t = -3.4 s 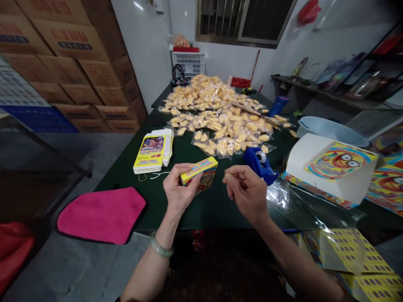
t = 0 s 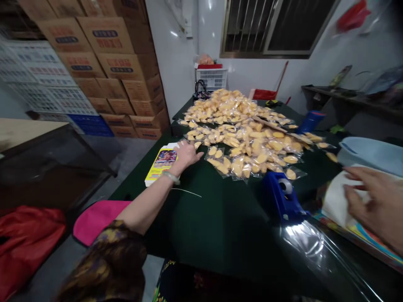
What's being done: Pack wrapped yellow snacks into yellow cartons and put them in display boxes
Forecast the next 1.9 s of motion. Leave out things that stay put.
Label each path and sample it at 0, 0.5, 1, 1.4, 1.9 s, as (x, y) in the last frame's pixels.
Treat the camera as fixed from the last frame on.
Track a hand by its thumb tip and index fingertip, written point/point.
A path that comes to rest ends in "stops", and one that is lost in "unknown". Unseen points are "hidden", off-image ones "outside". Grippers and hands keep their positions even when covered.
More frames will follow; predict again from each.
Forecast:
empty yellow carton: (164, 162) (164, 154) (202, 184) (234, 226) (225, 211)
left hand: (203, 154)/(193, 144) (177, 172)/(166, 144) (207, 202)/(207, 173) (223, 283)/(239, 211) (223, 229)/(223, 205)
right hand: (343, 184)/(338, 170) (182, 150)/(179, 144) (202, 174)/(208, 176) (229, 262)/(244, 288) (250, 223)/(263, 205)

